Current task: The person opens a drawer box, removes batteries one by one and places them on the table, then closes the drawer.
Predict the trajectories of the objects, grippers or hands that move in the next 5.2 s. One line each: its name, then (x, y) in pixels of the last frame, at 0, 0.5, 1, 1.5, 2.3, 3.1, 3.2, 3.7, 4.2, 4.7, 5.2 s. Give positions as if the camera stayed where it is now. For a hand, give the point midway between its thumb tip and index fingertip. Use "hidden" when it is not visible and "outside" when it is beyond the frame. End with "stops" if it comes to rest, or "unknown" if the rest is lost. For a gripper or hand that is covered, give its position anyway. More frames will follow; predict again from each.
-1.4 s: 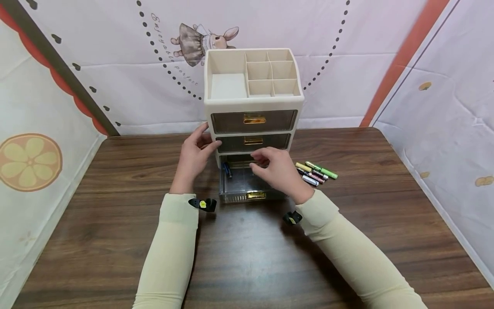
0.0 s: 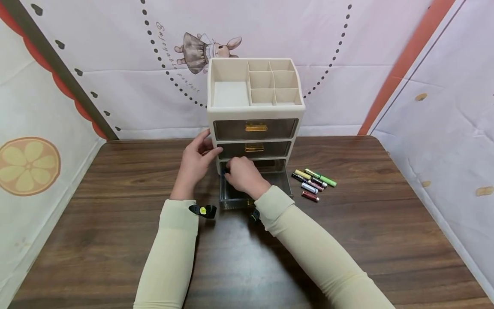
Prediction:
dark blue battery: (226, 173) hidden hidden hidden (241, 181) (258, 182) (261, 181) (281, 180) (304, 182) (317, 187) (324, 192)
right hand: (222, 172) (223, 177) (225, 180) (229, 184) (235, 183) (251, 182) (255, 181) (276, 180) (300, 183) (312, 189) (320, 194)

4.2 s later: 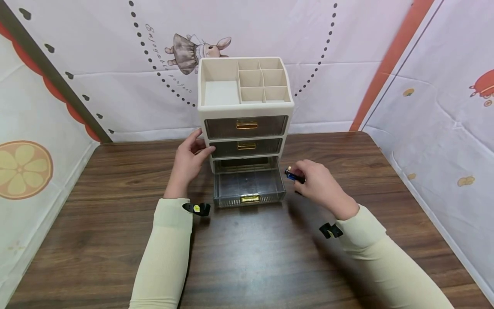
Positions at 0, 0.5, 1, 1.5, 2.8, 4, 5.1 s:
dark blue battery: (296, 178) (309, 183) (316, 188) (318, 191) hidden (320, 192) hidden
smoky transparent drawer with gold handle: (248, 188) (248, 188) (248, 188) (248, 188) (248, 188) (248, 186) (244, 170)
right hand: (291, 179) (304, 185) (312, 190) (316, 191) (302, 188) (271, 192) (270, 169)

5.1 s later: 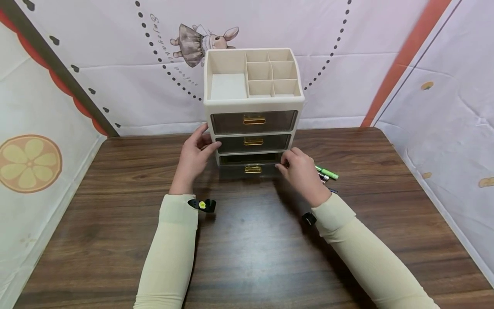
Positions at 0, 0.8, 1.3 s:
right hand: (277, 166) (281, 146) (279, 147)

